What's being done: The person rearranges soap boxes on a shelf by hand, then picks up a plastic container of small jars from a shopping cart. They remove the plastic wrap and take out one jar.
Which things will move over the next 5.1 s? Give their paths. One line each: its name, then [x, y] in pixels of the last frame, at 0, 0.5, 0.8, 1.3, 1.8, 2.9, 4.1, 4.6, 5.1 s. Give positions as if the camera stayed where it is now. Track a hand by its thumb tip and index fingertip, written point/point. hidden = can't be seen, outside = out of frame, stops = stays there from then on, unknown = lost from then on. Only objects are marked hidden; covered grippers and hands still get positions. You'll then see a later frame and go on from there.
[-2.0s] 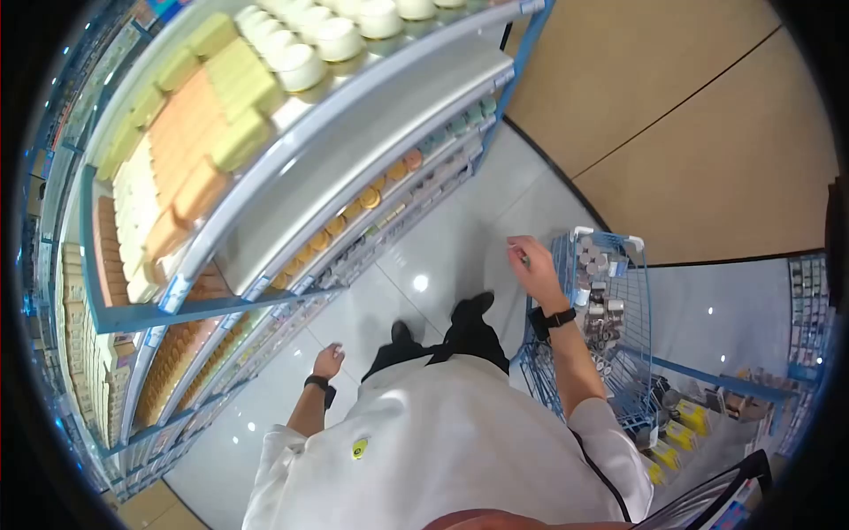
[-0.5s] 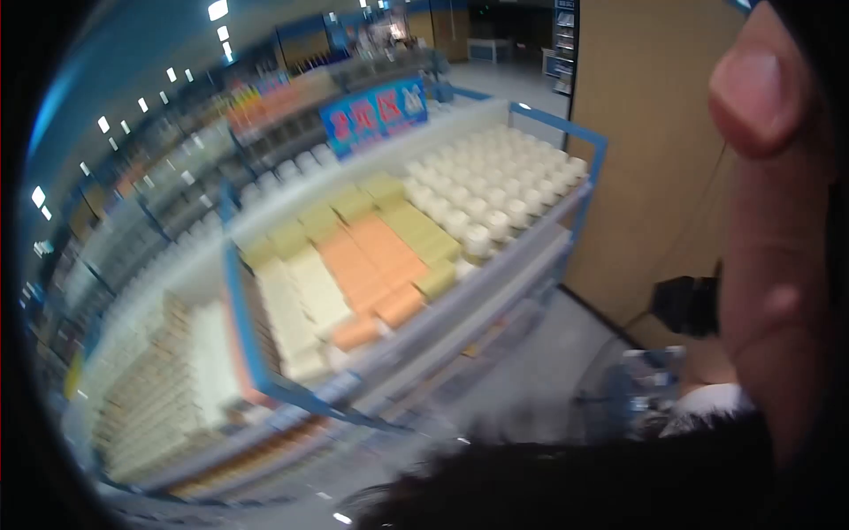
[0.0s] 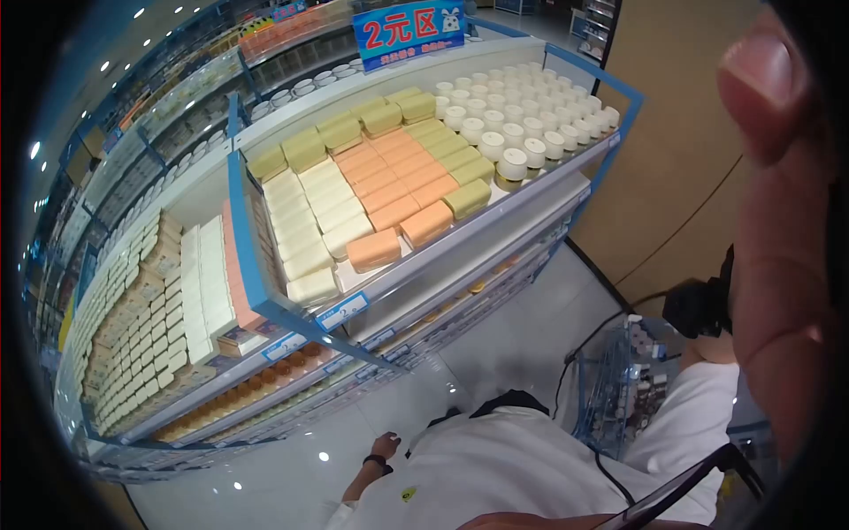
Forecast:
orange soap box: [374, 249] [374, 249] [374, 249] [374, 249] [374, 249] [405, 238] stops
orange soap box: [427, 223] [427, 223] [427, 223] [427, 223] [427, 223] [448, 214] [446, 206] hidden hidden
green soap box: [467, 199] [467, 199] [467, 199] [467, 199] [467, 199] [481, 189] stops
left hand: [403, 441]/[397, 438] [415, 410]/[410, 402] [401, 359]/[397, 345] [357, 291]/[338, 267] [377, 276]/[360, 246] [410, 267]/[392, 231] [329, 294]/[320, 256] [334, 289]/[315, 264] [337, 285]/[319, 261]
right hand: [770, 205]/[793, 114] [686, 129]/[696, 25] [495, 194]/[483, 159] [464, 212]/[452, 187] [626, 244]/[624, 245] [468, 228]/[470, 190] [416, 246]/[402, 219] [416, 249]/[399, 222] [413, 252]/[393, 228]

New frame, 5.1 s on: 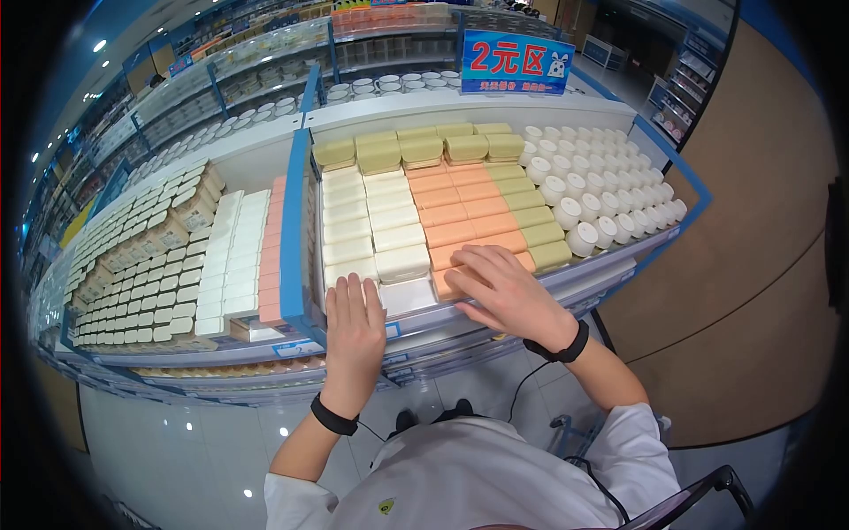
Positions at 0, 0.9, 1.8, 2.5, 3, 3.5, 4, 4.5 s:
green soap box: [334, 154] [334, 154] [335, 152] [341, 151] [329, 131] [399, 231] [407, 272] [399, 287]
left hand: [377, 311]/[366, 282] [363, 362]/[364, 357] [378, 350]/[344, 312] [421, 361]/[393, 314] [451, 357]/[417, 295] [441, 358]/[419, 310] [403, 332]/[379, 297] [403, 328]/[369, 289]
right hand: [467, 306]/[457, 278] [464, 311]/[456, 287] [336, 163]/[333, 138] [342, 162]/[337, 148] [330, 139]/[329, 118] [403, 247]/[397, 208] [420, 287]/[403, 256] [414, 298]/[403, 270]

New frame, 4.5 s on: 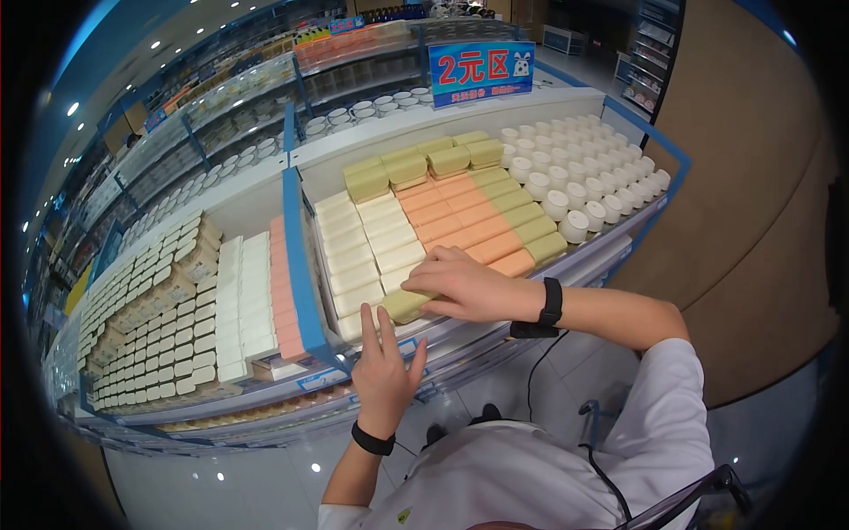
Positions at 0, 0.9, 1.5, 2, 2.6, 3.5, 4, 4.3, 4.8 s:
pair of green soap boxes: [480, 148] [480, 148] [480, 148] hidden hidden [476, 149] [478, 126] [422, 124] [330, 197]
right hand: [425, 311]/[410, 287] [441, 316]/[425, 289] [469, 198]/[470, 174] [418, 175]/[419, 156] [374, 185]/[357, 159] [486, 166]/[459, 133] [486, 145]/[473, 110] [431, 146]/[409, 106] [338, 215]/[327, 185]

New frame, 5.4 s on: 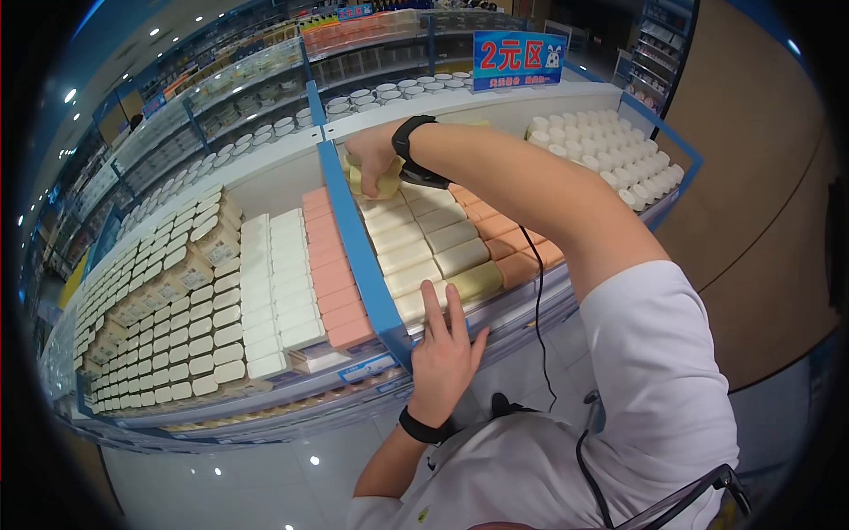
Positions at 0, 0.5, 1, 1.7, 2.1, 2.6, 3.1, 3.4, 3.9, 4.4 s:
green soap box: hidden hidden hidden [492, 145] [485, 142] [472, 145] [477, 145] [480, 144] stops
right hand: [375, 196]/[368, 166] [378, 194]/[354, 170] [379, 197]/[360, 168] [491, 135]/[474, 109] [491, 157]/[473, 122] [464, 166]/[448, 132] [461, 163]/[444, 136] [461, 159]/[443, 132] [508, 114]/[499, 85] [589, 250]/[593, 234]

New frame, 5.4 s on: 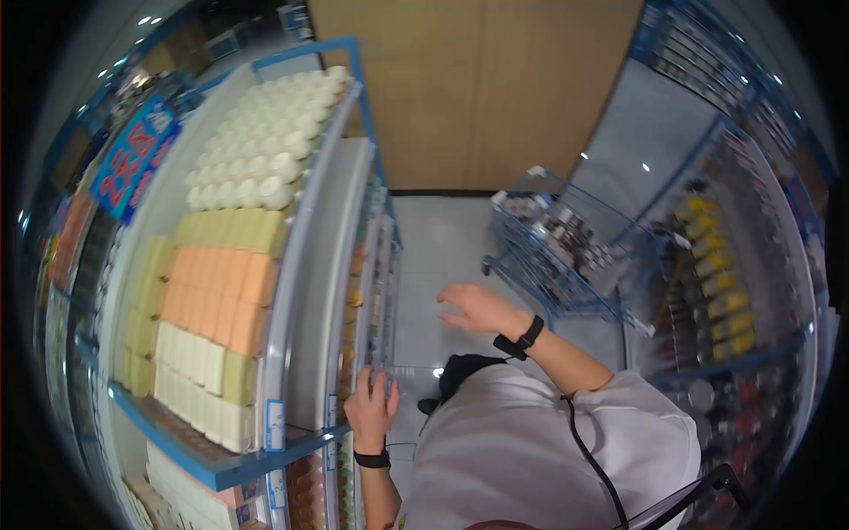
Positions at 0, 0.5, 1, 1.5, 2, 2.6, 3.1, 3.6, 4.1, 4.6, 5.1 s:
plastic-wrapped pack of small jars: [598, 257] [598, 257] [598, 257] [606, 245] [584, 234] [560, 266] [560, 273] [562, 281] [560, 303] [567, 300] [571, 293]
left hand: [394, 384]/[382, 373] [443, 360]/[434, 349] [514, 340]/[504, 333] [527, 329]/[517, 321] [565, 262]/[547, 246] [556, 278]/[524, 261] [559, 282]/[526, 265] [550, 281]/[522, 277] [549, 289]/[524, 286] [559, 285]/[531, 284] [562, 283]/[538, 277]
right hand: [445, 316]/[444, 301] [539, 308]/[541, 295] [591, 239]/[614, 249] [599, 246]/[622, 248] [601, 254]/[584, 216] [577, 263]/[561, 234] [573, 267]/[554, 245] [580, 264]/[566, 244] [640, 157]/[637, 130] [695, 175]/[702, 151] [701, 173]/[709, 148]

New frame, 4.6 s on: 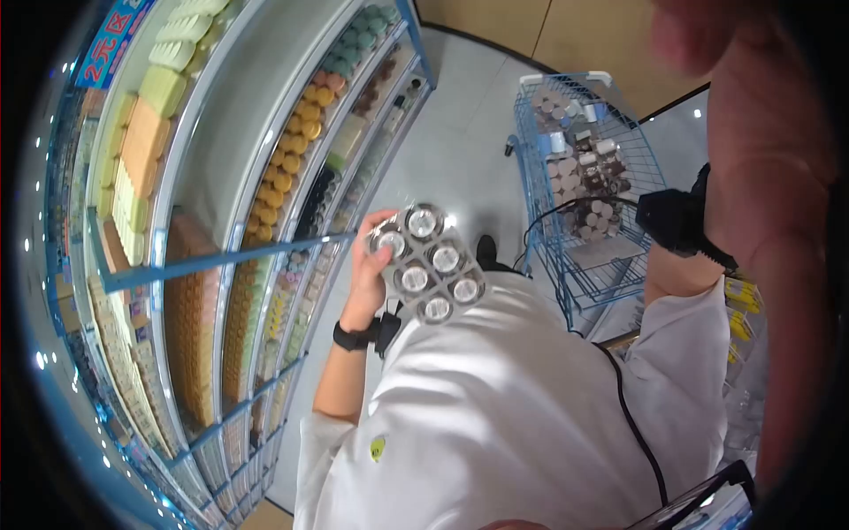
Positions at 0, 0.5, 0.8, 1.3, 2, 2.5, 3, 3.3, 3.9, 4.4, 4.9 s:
plastic-wrapped pack of small jars: [426, 264] [438, 259] [438, 261] [383, 230] [341, 185] [320, 192] [293, 192] [288, 181] [295, 161] [303, 150] [307, 147]
left hand: [385, 245]/[394, 212] [401, 242]/[409, 209] [401, 242]/[413, 211] [350, 231]/[348, 188] [292, 188]/[303, 165] [305, 209]/[280, 176] [284, 213]/[262, 181] [276, 201]/[254, 172] [284, 180]/[258, 156] [288, 169]/[267, 148] [292, 166]/[273, 141]

